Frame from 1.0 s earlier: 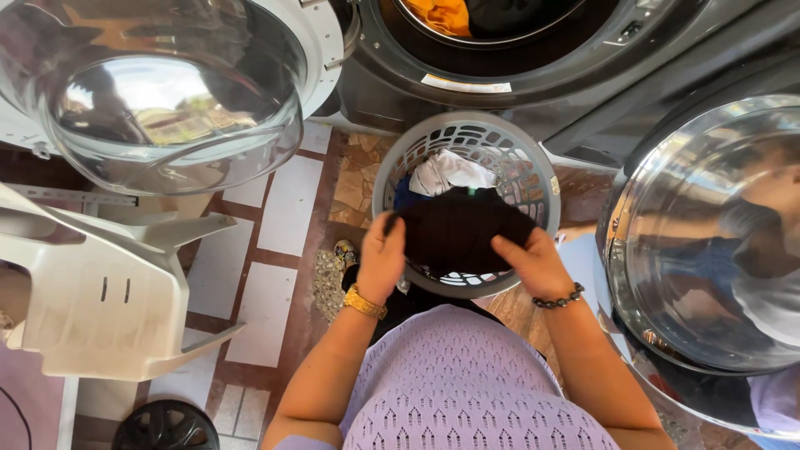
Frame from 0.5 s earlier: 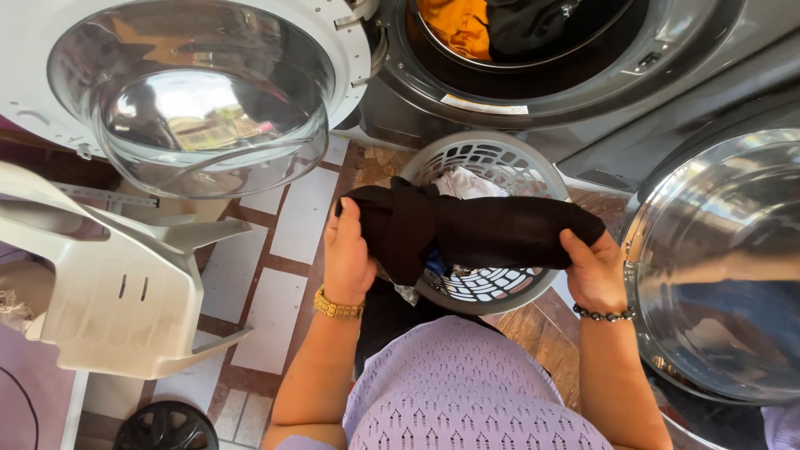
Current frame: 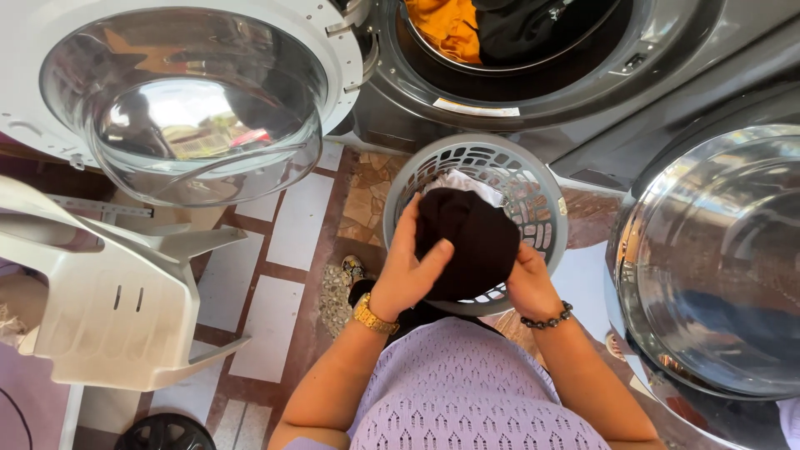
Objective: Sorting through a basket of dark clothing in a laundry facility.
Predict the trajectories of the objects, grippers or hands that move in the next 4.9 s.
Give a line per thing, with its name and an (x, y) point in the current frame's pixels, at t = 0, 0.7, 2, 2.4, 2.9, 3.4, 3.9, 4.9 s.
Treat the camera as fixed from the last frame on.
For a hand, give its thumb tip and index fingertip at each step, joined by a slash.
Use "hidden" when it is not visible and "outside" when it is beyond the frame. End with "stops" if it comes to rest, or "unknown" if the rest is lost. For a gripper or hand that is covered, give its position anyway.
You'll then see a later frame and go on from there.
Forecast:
black garment: (466, 243) (506, 208) (479, 259) (425, 225) (441, 248) (482, 254) (472, 231) (450, 231)
left hand: (453, 248)/(431, 201) (373, 209)/(365, 180) (428, 245)/(432, 252) (361, 240)/(361, 241) (410, 267)/(412, 268) (466, 296)/(455, 238) (422, 234)/(412, 231) (367, 229)/(379, 205)
right hand: (493, 248)/(493, 256) (643, 219)/(639, 216) (521, 276)/(516, 276) (526, 278)/(528, 268) (473, 293)/(476, 236) (495, 262)/(503, 233) (522, 259)/(530, 229) (486, 264)/(507, 226)

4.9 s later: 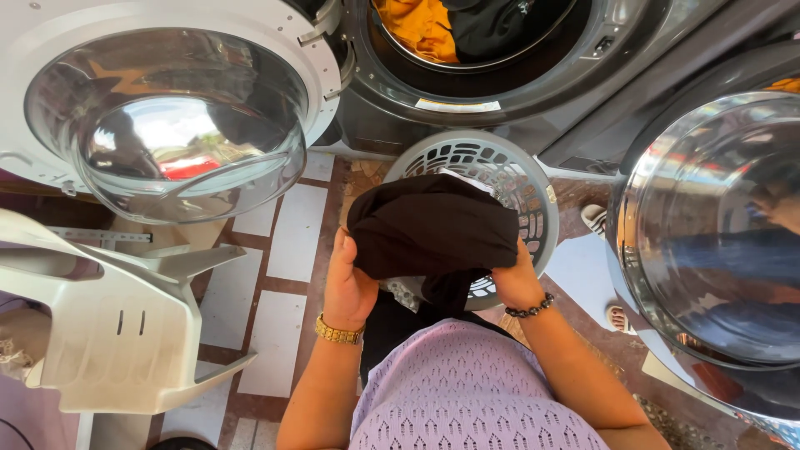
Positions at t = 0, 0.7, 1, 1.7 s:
black garment: (432, 230) (453, 242) (440, 233) (456, 253)
left hand: (349, 239)/(358, 213) (424, 246)/(419, 237) (415, 232)/(399, 215) (433, 277)/(424, 236)
right hand: (473, 259)/(489, 219) (478, 272)/(480, 239) (483, 283)/(486, 251) (451, 287)/(466, 231)

